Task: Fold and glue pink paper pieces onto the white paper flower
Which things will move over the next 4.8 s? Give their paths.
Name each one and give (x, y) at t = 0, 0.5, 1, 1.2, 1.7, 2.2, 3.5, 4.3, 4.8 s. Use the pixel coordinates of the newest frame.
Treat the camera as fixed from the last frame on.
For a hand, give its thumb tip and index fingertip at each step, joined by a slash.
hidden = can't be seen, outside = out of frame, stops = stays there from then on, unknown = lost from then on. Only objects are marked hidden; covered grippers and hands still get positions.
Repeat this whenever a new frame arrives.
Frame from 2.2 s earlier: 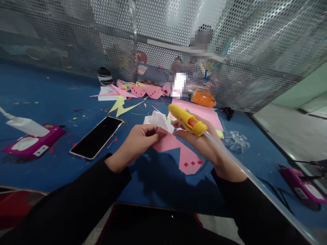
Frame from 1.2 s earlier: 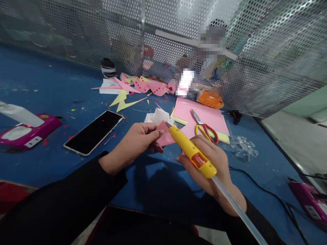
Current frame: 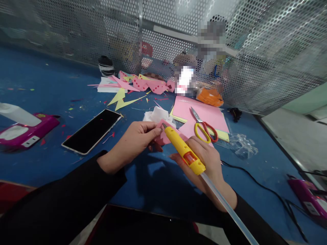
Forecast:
yellow hot glue gun: (184, 150) (184, 149) (184, 150) (184, 150) (184, 150) (185, 149) hidden (249, 140) (249, 139)
pink paper cutout with red squares: (174, 133) (173, 133) (174, 133) (174, 133) (173, 133) (173, 131) (179, 136) (167, 109) (155, 95)
left hand: (170, 126)/(167, 137) (168, 126)/(167, 136) (171, 127)/(167, 137) (170, 127)/(167, 136) (167, 127)/(167, 136) (166, 127)/(164, 138) (165, 128)/(161, 132) (145, 109)/(144, 115) (133, 101)/(132, 106)

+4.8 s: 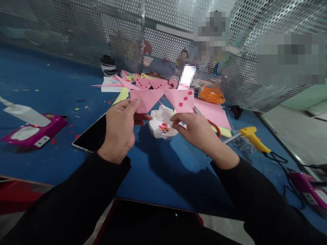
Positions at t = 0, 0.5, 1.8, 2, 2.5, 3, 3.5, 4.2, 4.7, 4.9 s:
pink paper cutout with red squares: (163, 93) (163, 92) (164, 94) (164, 93) (164, 93) (166, 95) (160, 87) (164, 93) stops
right hand: (176, 124)/(173, 125) (166, 121)/(167, 124) (191, 113)/(189, 113) (196, 111)/(192, 112) (197, 112)/(194, 110) (194, 115)/(195, 105) (172, 119)/(169, 124) (170, 122)/(167, 124) (171, 120)/(167, 121) (171, 121)/(170, 121)

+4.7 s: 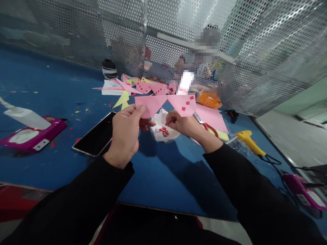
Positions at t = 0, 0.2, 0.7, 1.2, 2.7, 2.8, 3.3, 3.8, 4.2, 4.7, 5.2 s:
pink paper cutout with red squares: (166, 98) (165, 99) (178, 115) (187, 138) (180, 129) (180, 129) (181, 128) (181, 130) stops
small red paper square: hidden (169, 125) (196, 140) (185, 135) hidden hidden (179, 133) (180, 135) (181, 137) (180, 137) hidden
left hand: (147, 107)/(147, 111) (147, 107)/(146, 111) (162, 116)/(160, 122) (176, 132)/(174, 138) (180, 139)/(180, 139) (179, 138)/(180, 139) (182, 135)/(181, 136) (182, 138)/(180, 139) stops
right hand: (172, 124)/(168, 125) (172, 125)/(171, 125) (200, 141)/(201, 142) (186, 136)/(189, 135) (187, 136)/(180, 139) (187, 136)/(180, 140) (183, 134)/(182, 135) (184, 135)/(183, 138) (186, 135)/(185, 139) (188, 132)/(185, 135) (184, 135)/(185, 139)

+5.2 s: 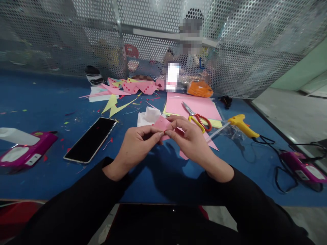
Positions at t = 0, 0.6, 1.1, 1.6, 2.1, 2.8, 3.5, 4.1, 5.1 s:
pink paper cutout with red squares: (166, 127) (166, 137) (165, 140) (165, 141) (164, 143) (168, 142) (167, 143) (168, 141) (177, 129)
small red paper square: hidden hidden hidden (163, 130) (163, 131) (161, 129) (161, 130) (161, 132) (153, 120)
left hand: (165, 133)/(166, 135) (163, 131)/(155, 135) (164, 130)/(164, 130) (166, 132)/(167, 132) (165, 131)/(166, 132) (163, 129)/(164, 130) (164, 130)/(160, 140) (163, 127)/(158, 141) (162, 128)/(158, 134)
right hand: (167, 130)/(169, 134) (170, 129)/(171, 134) (168, 131)/(169, 135) (167, 129)/(168, 132) (167, 130)/(169, 133) (171, 130)/(171, 127) (171, 132)/(169, 129) (172, 131)/(171, 129) (208, 108)/(210, 103)

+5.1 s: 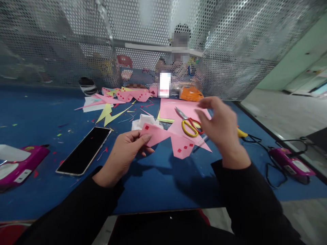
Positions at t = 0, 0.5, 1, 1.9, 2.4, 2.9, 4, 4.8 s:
yellow hot glue gun: (241, 133) (228, 123) (215, 129) (171, 150) stops
pink paper cutout with red squares: (170, 135) (168, 132) (165, 132) (162, 128) (164, 129) stops
right hand: (198, 113)/(199, 109) (222, 127)/(234, 130) unknown

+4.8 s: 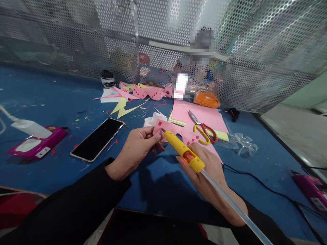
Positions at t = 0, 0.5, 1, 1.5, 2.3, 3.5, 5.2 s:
yellow hot glue gun: (184, 151) (185, 151) (192, 149) (250, 120) (246, 138) (232, 136) (232, 136)
pink paper cutout with red squares: (180, 131) (180, 131) (182, 131) (179, 129) (167, 114) (151, 99) (154, 103)
small red paper square: (160, 123) (159, 123) (160, 124) (157, 121) (142, 109) (125, 103) (130, 105)
left hand: (167, 132)/(166, 138) (167, 133)/(166, 136) (167, 134)/(164, 139) (166, 133)/(163, 137) (154, 122)/(151, 123) (141, 112)/(138, 112) (145, 114)/(143, 114)
right hand: (180, 155)/(185, 157) (180, 156)/(186, 159) (185, 153)/(188, 154) (231, 127)/(222, 126) (244, 140)/(250, 146) (160, 129)/(159, 131) unknown

